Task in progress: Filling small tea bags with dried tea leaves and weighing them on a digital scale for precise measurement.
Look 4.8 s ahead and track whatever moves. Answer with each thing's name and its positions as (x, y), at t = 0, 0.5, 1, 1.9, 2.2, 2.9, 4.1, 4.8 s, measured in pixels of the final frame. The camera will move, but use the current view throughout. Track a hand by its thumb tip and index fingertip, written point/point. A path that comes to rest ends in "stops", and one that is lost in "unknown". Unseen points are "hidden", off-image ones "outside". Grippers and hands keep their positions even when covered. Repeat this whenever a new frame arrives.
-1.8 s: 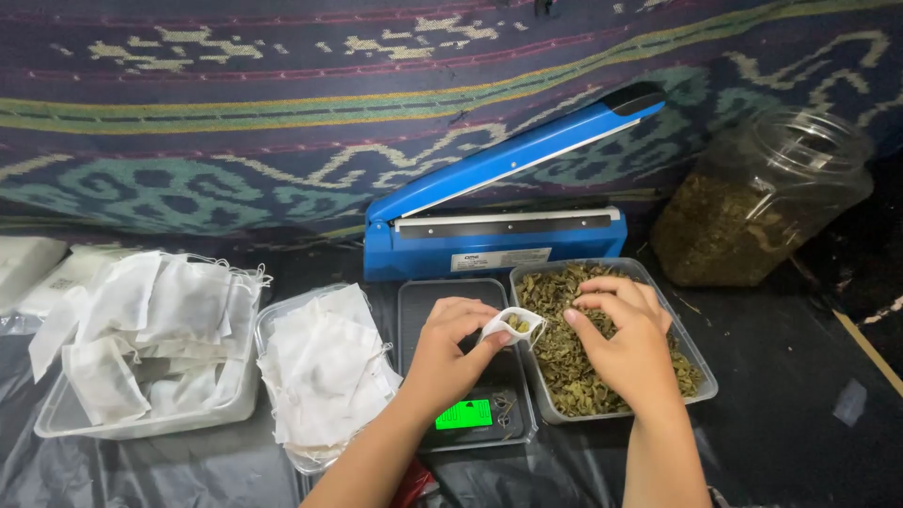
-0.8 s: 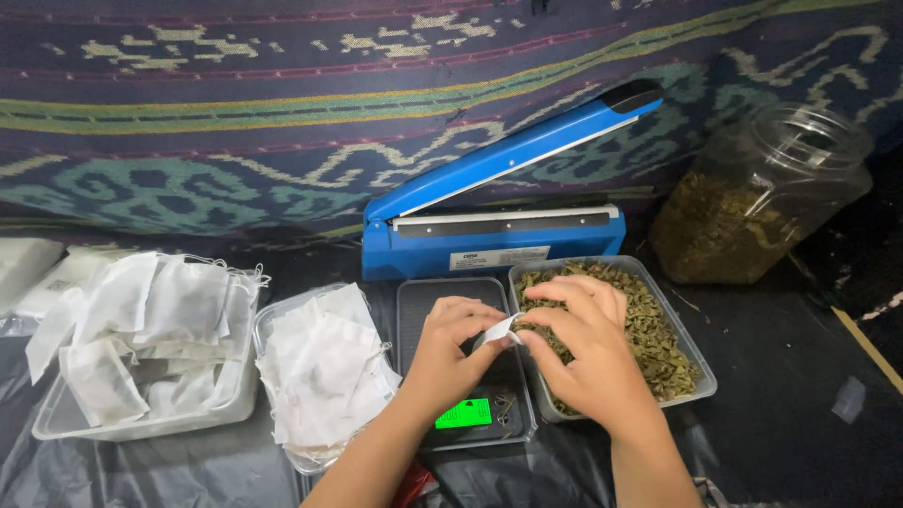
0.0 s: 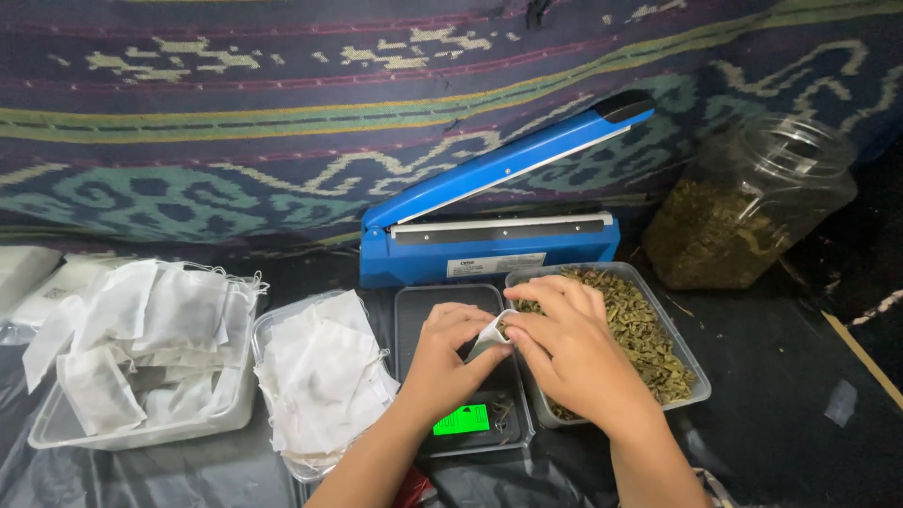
right hand: (512, 333)/(504, 329) (514, 330)/(507, 329) (509, 341)/(501, 335) (546, 315)/(539, 313) (546, 337)/(546, 338) (543, 355)/(543, 355) (559, 305)/(557, 307) (547, 343)/(542, 340)

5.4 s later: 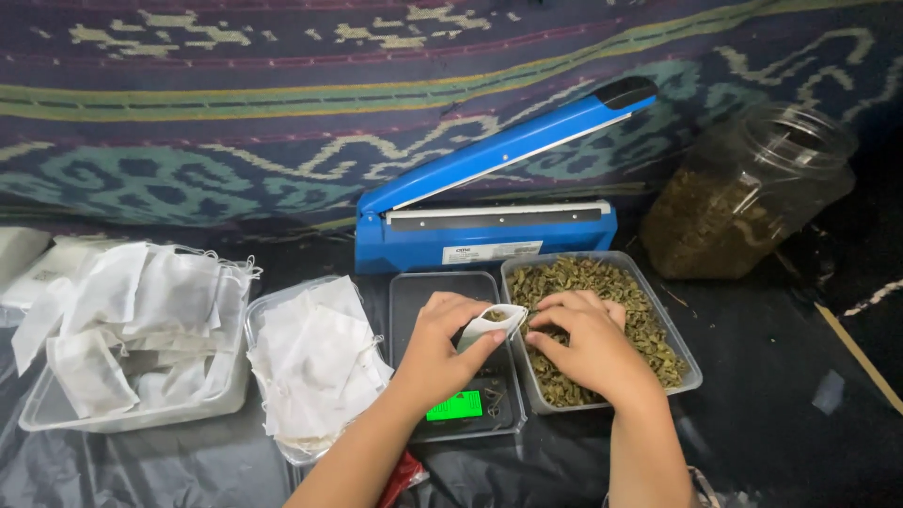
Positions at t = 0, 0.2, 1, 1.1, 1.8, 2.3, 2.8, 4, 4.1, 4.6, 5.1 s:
small white drawstring tea bag: (492, 325) (492, 323) (496, 318) (493, 320) (477, 313) (477, 311) (480, 311) (490, 333) stops
left hand: (502, 337)/(498, 315) (500, 336)/(497, 314) (499, 328)/(508, 306) (499, 329)/(495, 309) (486, 322)/(484, 305) (486, 321)/(485, 307) (487, 325)/(477, 300) (501, 341)/(499, 336) (495, 342)/(502, 334) (500, 342)/(504, 331) (495, 336)/(500, 330)
right hand: (532, 335)/(531, 330) (533, 349)/(531, 338) (534, 330)/(532, 335) (533, 327)/(536, 331) (539, 328)/(539, 338) (537, 317)/(538, 321) (543, 308)/(542, 312) (506, 331)/(503, 326) (506, 331)/(502, 328) (504, 331)/(494, 330) (506, 338)/(489, 324)

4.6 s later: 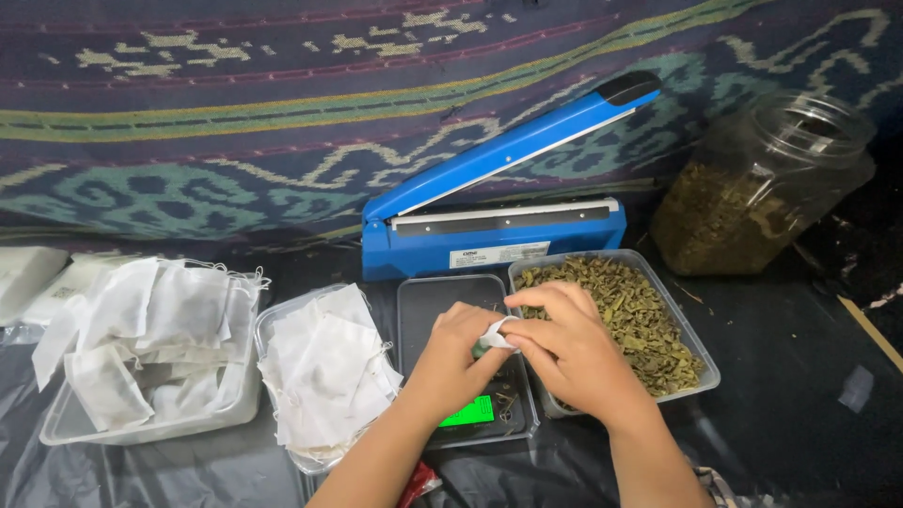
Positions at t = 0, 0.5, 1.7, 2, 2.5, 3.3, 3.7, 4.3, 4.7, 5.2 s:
small white drawstring tea bag: (498, 336) (497, 331) (506, 323) (509, 323) (502, 321) (504, 323) (498, 322) (506, 325) (501, 324) (508, 316)
left hand: (510, 346)/(514, 335) (505, 340)/(510, 334) (496, 326)/(504, 315) (500, 330)/(504, 317) (504, 334)/(506, 322) (510, 339)/(504, 327) (508, 337)/(507, 325) (510, 340)/(510, 325) (510, 341)/(510, 327) (506, 334)/(499, 324)
right hand: (514, 336)/(504, 334) (516, 343)/(498, 329) (564, 340)/(560, 349) (575, 308)/(567, 307) (521, 309)/(518, 315) (530, 298)/(537, 305) (523, 316)/(525, 317) (531, 314)/(529, 313) (523, 316)/(521, 322) (574, 306)/(571, 301)

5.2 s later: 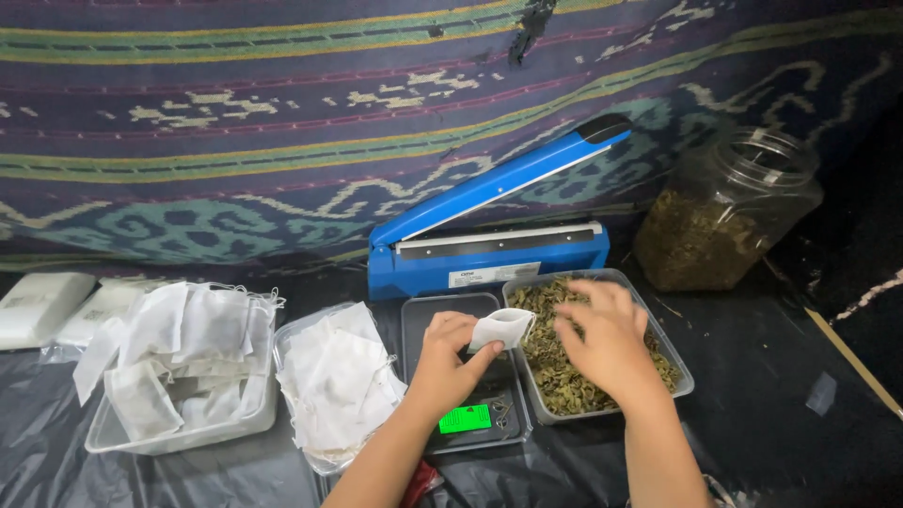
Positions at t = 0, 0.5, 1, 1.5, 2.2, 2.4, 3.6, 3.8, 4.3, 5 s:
right hand: (560, 320)/(557, 316) (557, 327)/(558, 330) (527, 325)/(528, 327) (514, 335)/(507, 335) (524, 337)/(514, 338) (522, 336)/(513, 339) (546, 353)/(547, 353) (548, 342)/(552, 348) (549, 322)/(547, 323) (528, 325)/(520, 327)

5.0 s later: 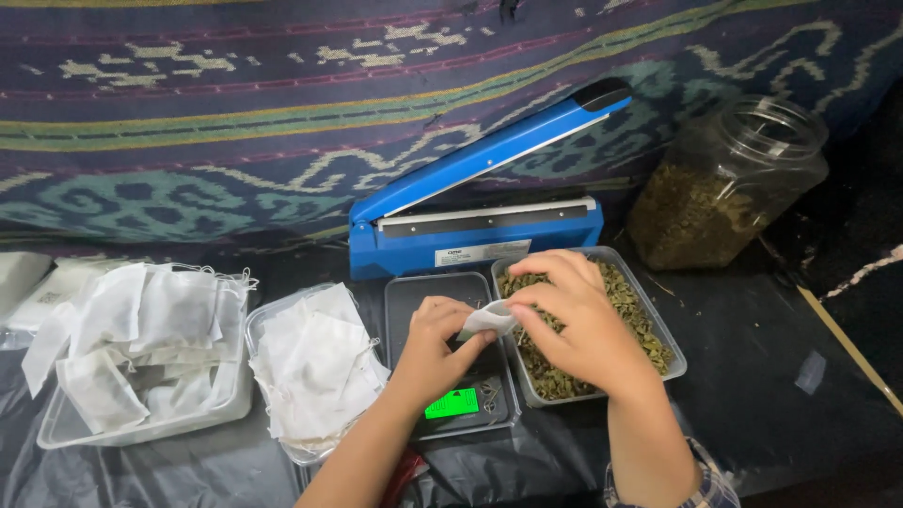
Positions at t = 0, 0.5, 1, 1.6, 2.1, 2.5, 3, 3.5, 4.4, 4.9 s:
small white drawstring tea bag: (490, 320) (482, 304) (496, 316) (489, 321) (498, 319) (496, 318) (498, 321) (494, 323) stops
right hand: (517, 308)/(509, 311) (535, 326)/(533, 326) (548, 296)/(548, 296) (513, 322)/(506, 315) (549, 328)/(546, 317) (535, 319)/(541, 319) (549, 296)/(550, 295) (525, 315)/(522, 317) (509, 326)/(523, 341) (509, 326)/(513, 324)

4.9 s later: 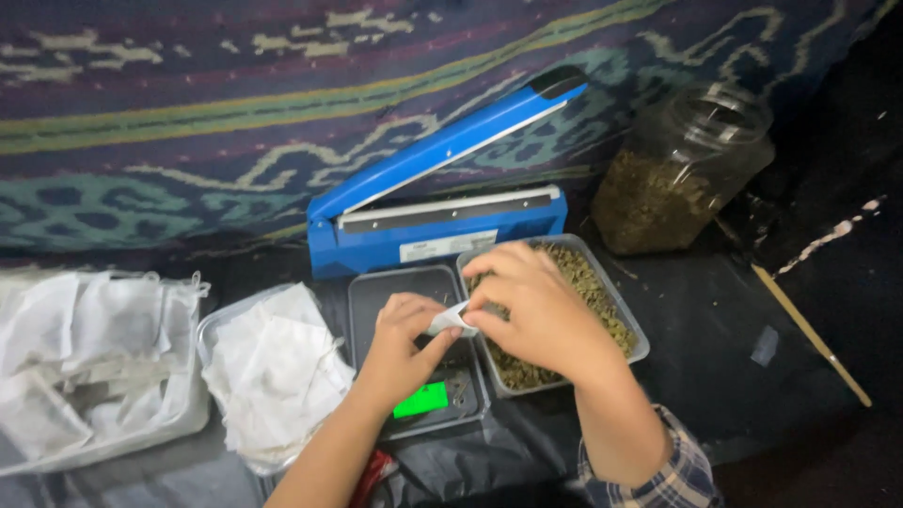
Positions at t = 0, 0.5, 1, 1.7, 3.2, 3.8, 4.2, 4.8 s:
right hand: (472, 319)/(477, 316) (472, 312)/(471, 313) (481, 295)/(480, 300) (518, 306)/(517, 305) (525, 300)/(524, 287) (470, 310)/(483, 323) (471, 308)/(472, 300) (469, 297)/(464, 295)

